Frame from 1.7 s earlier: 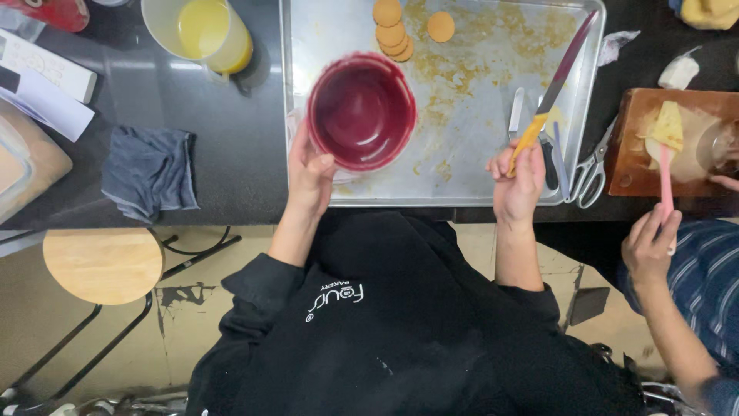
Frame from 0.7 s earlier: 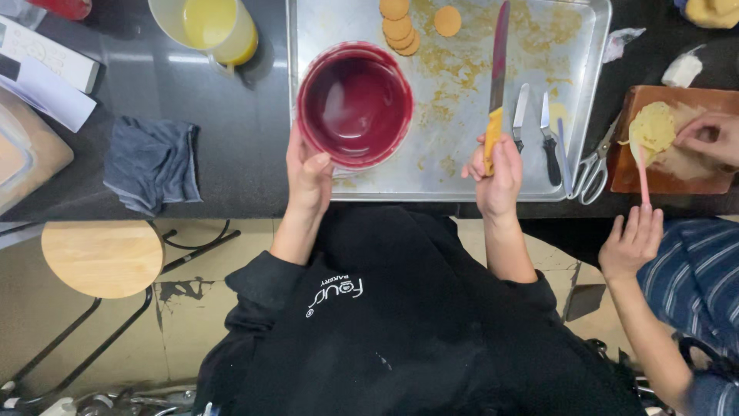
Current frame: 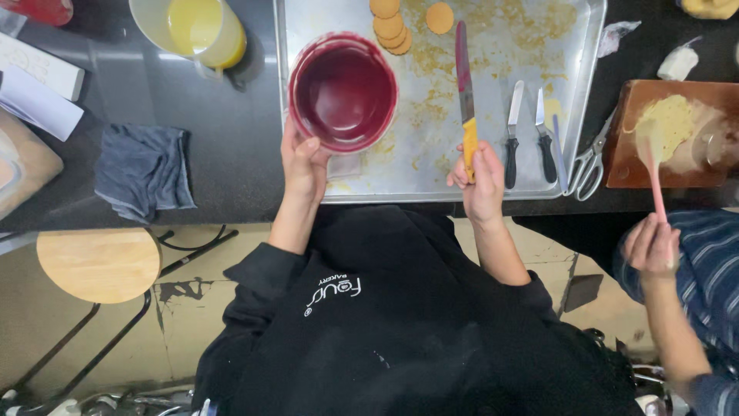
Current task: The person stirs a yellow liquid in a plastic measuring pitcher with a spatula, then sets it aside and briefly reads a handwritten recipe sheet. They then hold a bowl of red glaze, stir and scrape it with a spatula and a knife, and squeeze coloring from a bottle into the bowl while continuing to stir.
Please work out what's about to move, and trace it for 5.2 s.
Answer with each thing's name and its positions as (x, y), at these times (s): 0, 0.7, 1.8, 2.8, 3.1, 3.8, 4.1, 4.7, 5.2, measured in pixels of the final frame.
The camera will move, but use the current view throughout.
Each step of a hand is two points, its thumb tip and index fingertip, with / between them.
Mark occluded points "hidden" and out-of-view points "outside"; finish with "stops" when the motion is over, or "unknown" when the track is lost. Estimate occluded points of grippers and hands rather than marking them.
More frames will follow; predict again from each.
plastic bowl of red glaze: (343, 92) (346, 80) (415, 142) (428, 122) (412, 109) (433, 136) (419, 124) (435, 153) (430, 130)
knife with yellow handle: (466, 102) (486, 100) (505, 47) hidden hidden (505, 21) (504, 21) (502, 21) (495, 42)
left hand: (321, 139)/(311, 99) (350, 148)/(273, 85) (336, 211)/(358, 120) (345, 230)/(317, 97) (323, 196)/(340, 99) (370, 226)/(333, 104) (343, 207)/(338, 101) (329, 214)/(363, 118) (394, 229)/(333, 110)
right hand: (479, 151)/(461, 149) (494, 149)/(472, 148) (494, 146)/(477, 121) (510, 155)/(508, 149) (601, 201)/(604, 202) (583, 183)/(567, 200) (580, 176)/(573, 198) (591, 179)/(551, 162) (499, 148)/(481, 143)

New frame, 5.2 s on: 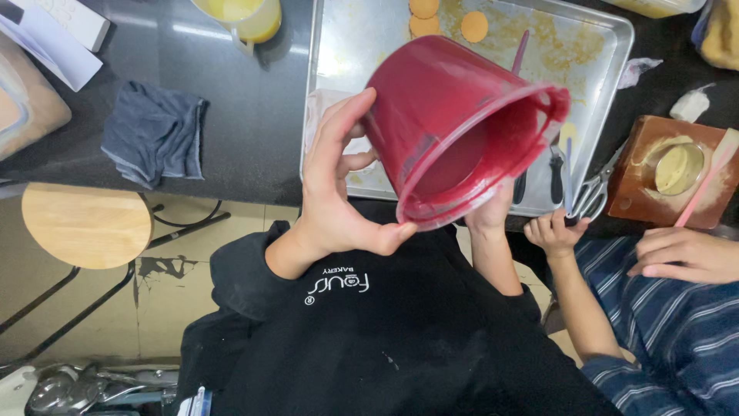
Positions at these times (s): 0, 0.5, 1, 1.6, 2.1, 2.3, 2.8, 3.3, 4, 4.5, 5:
plastic bowl of red glaze: (462, 129) (387, 109) (394, 125) (446, 150) (420, 111) (408, 100) (434, 121) (432, 123) stops
knife with yellow handle: (518, 60) (507, 113) (510, 112) (518, 84) (508, 111) (515, 113) (462, 126) (439, 130) (433, 134) stops
left hand: (411, 224)/(367, 97) (382, 133)/(341, 64) (340, 123)/(363, 115) (370, 183)/(391, 89) (362, 146)/(363, 86) (351, 142)/(355, 86) (400, 137)/(396, 100) (396, 129)/(392, 102) (375, 153)/(375, 130) (355, 173)/(343, 160) (339, 162)/(336, 161)
right hand: (508, 164)/(491, 156) (505, 160)/(483, 159) (509, 161)/(487, 161) (503, 165)/(492, 143) (506, 160)/(483, 160) (512, 161)/(489, 160) (468, 168)/(458, 176) (445, 169)/(438, 176) (438, 166)/(430, 173) (458, 166)/(440, 168) (459, 171)/(445, 174)

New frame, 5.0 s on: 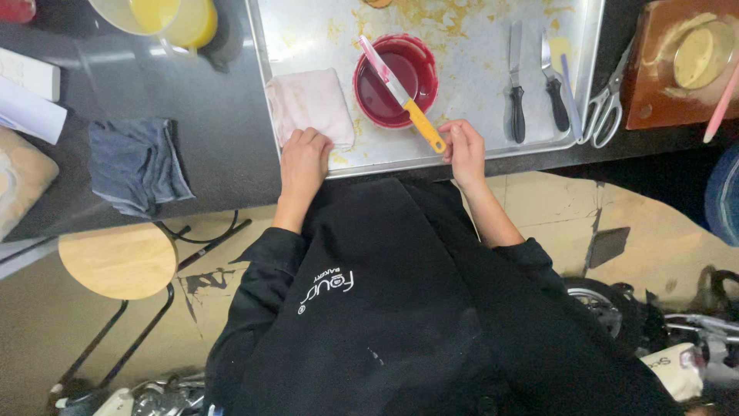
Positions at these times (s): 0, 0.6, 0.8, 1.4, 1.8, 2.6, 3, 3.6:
left hand: (330, 146)/(326, 145) (322, 141)/(317, 139) (313, 137)/(312, 136) (325, 152)/(321, 161) (288, 161)/(256, 170) (311, 152)/(286, 153) (316, 148)/(292, 147) (324, 154)/(301, 152)
right hand: (455, 123)/(441, 130) (444, 160)/(435, 163) (449, 157)/(440, 160) (509, 158)/(503, 162) (579, 142)/(577, 143) (633, 94)/(630, 104) (636, 94)/(634, 100) (640, 100)/(633, 107)

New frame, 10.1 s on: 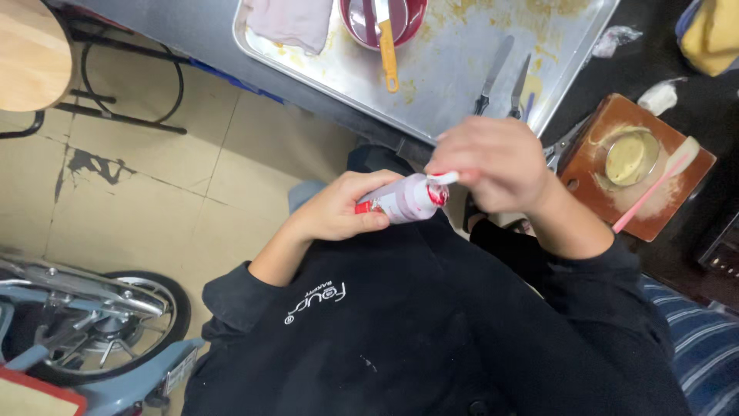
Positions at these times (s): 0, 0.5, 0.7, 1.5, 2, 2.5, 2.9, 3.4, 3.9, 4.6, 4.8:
plastic bowl of red glaze: (382, 14) (382, 14) (382, 14) (382, 14) (382, 14) (382, 14) (382, 14) (382, 14) (386, 14) (398, 14) (409, 14)
knife with yellow handle: (385, 25) (383, 28) (390, 37) (453, 32) (462, 32) (497, 26) (435, 51) (398, 24) (404, 43) (439, 37) (429, 40)
red food coloring squeeze bottle: (398, 201) (300, 28) (302, 2) outside outside outside outside stops
left hand: (391, 226)/(410, 186) (315, 82)/(301, 42) (311, 62)/(299, 24) (320, 51)/(307, 18) (325, 54)/(320, 10) outside outside (323, 55)/(323, 54) (354, 52)/(348, 55) (362, 65)/(362, 41) (368, 74)/(367, 17)
right hand: (448, 175)/(435, 169) (392, 84)/(397, 97) (395, 91)/(390, 104) (443, 85)/(433, 96) (453, 82)/(444, 78) (505, 88)/(507, 81) (456, 70)/(464, 64) (406, 47)/(411, 39) (408, 53)/(413, 44) (444, 57)/(449, 51) (448, 66)/(454, 58)

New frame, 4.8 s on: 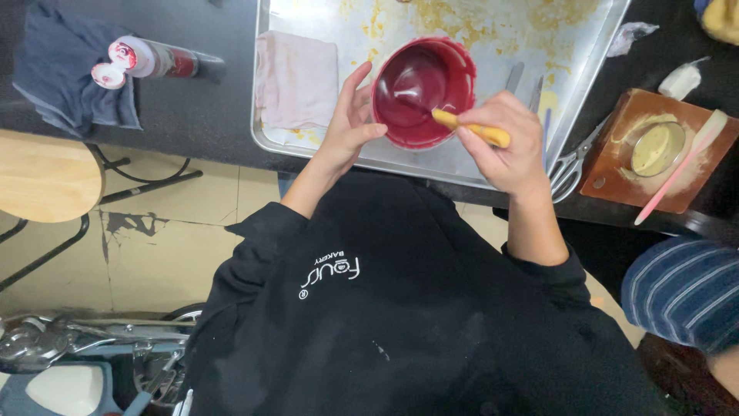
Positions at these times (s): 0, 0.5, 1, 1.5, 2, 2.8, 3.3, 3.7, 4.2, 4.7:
plastic bowl of red glaze: (423, 92) (439, 103) (443, 108) (445, 124) (449, 125) (445, 132) (445, 134) (440, 130) (433, 125) (429, 133)
knife with yellow handle: (449, 119) (494, 121) (471, 142) (507, 138) (471, 165) (500, 154) (470, 155) (458, 156) (474, 167) (489, 145)
left hand: (384, 131)/(368, 65) (404, 148)/(383, 71) (407, 155)/(384, 78) (402, 164)/(387, 81) (395, 166)/(385, 83) (394, 169)/(388, 86) (392, 169)/(386, 87) (388, 165)/(380, 86) (385, 163)/(378, 84) (384, 167)/(380, 91)
right hand: (467, 123)/(472, 118) (495, 133)/(502, 128) (493, 150)/(501, 142) (508, 151)/(515, 144) (488, 171)/(494, 163) (496, 157)/(502, 153) (478, 169)/(484, 161) (473, 168)/(478, 162) (476, 168)/(481, 163) (482, 154)/(487, 151)

